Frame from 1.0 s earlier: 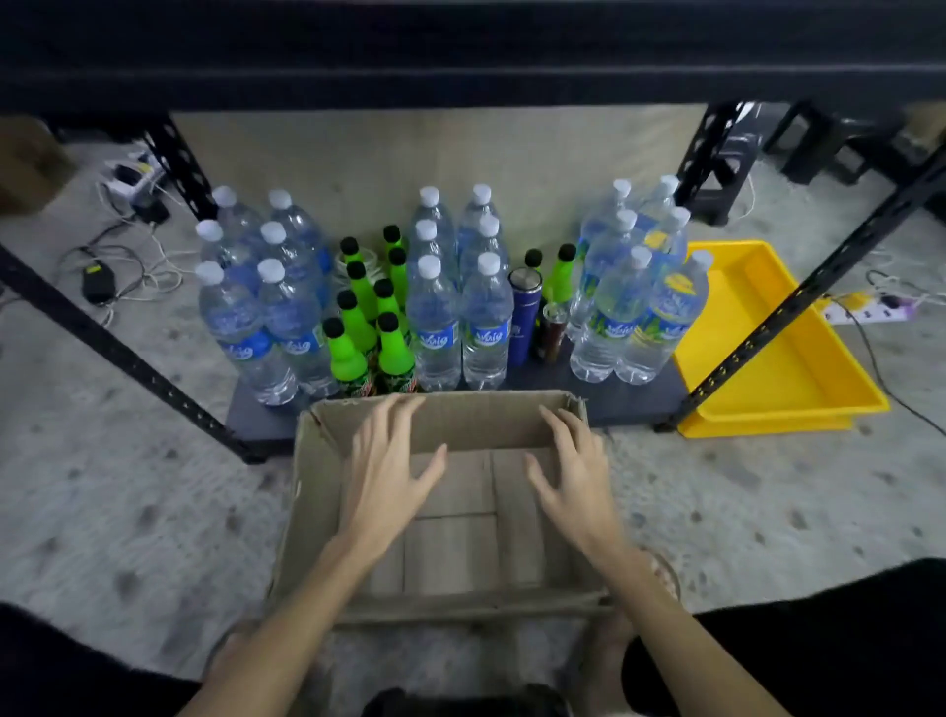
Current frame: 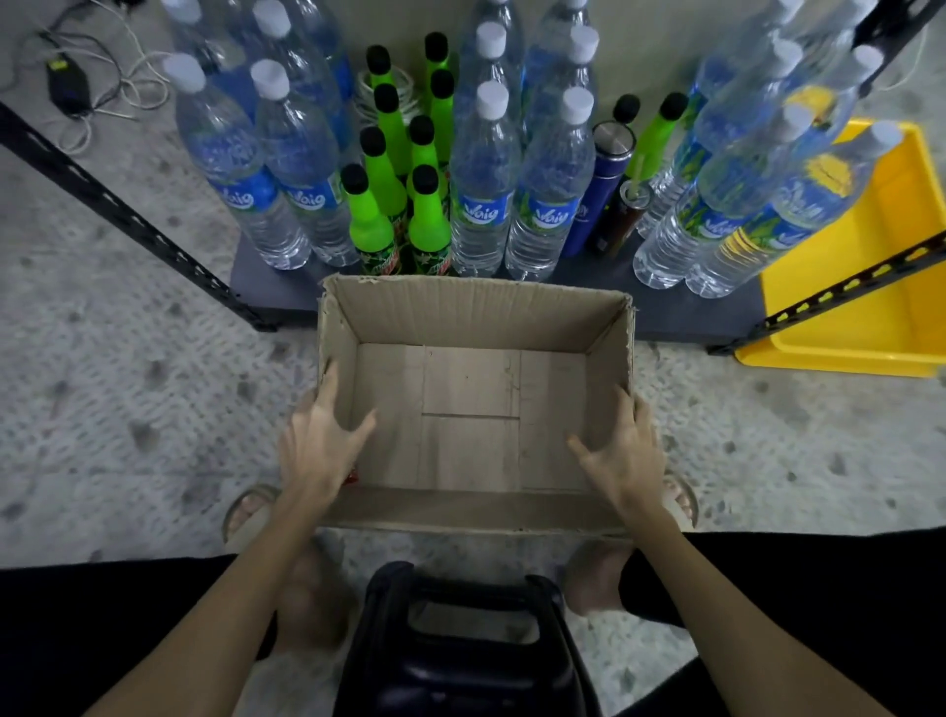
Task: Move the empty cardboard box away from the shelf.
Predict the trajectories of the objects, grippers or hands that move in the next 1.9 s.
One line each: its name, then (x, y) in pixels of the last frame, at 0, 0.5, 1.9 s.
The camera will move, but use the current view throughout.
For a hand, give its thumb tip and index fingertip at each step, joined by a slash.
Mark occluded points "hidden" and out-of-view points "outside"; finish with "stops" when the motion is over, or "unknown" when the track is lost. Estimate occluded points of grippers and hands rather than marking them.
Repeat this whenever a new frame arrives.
empty brown cardboard box: (473, 407) (393, 420) (111, 411)
left hand: (375, 408)/(327, 358) (269, 395)/(222, 353) (40, 419)/outside
right hand: (567, 438)/(620, 391) (505, 456)/(563, 389) (225, 433)/(266, 354)

